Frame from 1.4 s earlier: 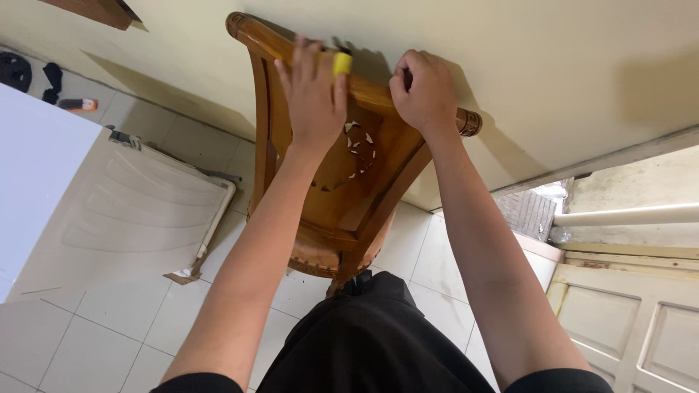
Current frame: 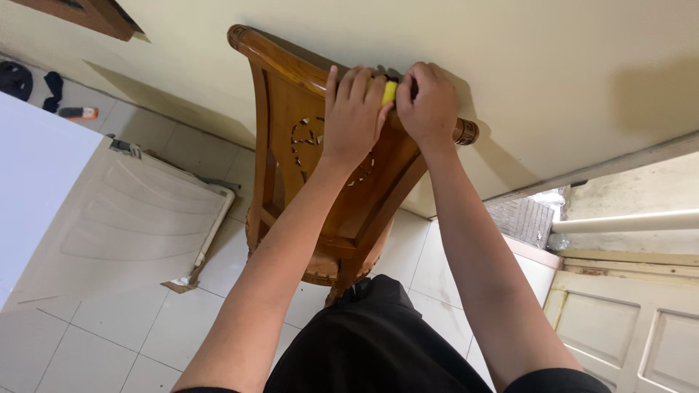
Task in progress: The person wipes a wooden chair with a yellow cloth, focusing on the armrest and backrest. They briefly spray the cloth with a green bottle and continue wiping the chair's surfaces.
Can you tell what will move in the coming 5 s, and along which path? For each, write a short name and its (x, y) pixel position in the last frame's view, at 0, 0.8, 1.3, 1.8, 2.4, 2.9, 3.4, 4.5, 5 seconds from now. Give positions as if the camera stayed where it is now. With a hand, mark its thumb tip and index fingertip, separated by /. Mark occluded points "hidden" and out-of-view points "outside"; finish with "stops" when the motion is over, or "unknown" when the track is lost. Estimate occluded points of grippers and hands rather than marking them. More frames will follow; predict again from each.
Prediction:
yellow cloth with black trim: (384, 91) (350, 77) (368, 94) (370, 95) (368, 104) (374, 93) (379, 99) stops
left hand: (389, 100)/(378, 74) (357, 82)/(344, 60) (380, 105)/(371, 80) (379, 109)/(373, 82) (372, 119)/(374, 88) (382, 104)/(373, 81) (377, 121)/(375, 81) (375, 122)/(371, 79) (368, 120)/(377, 83)
right hand: (407, 77)/(409, 81) (405, 78)/(409, 82) (405, 78)/(409, 83) (387, 134)/(407, 98) (388, 158)/(414, 109) (393, 158)/(413, 110) (391, 161)/(414, 110) (383, 166)/(415, 119) (378, 169)/(406, 119)

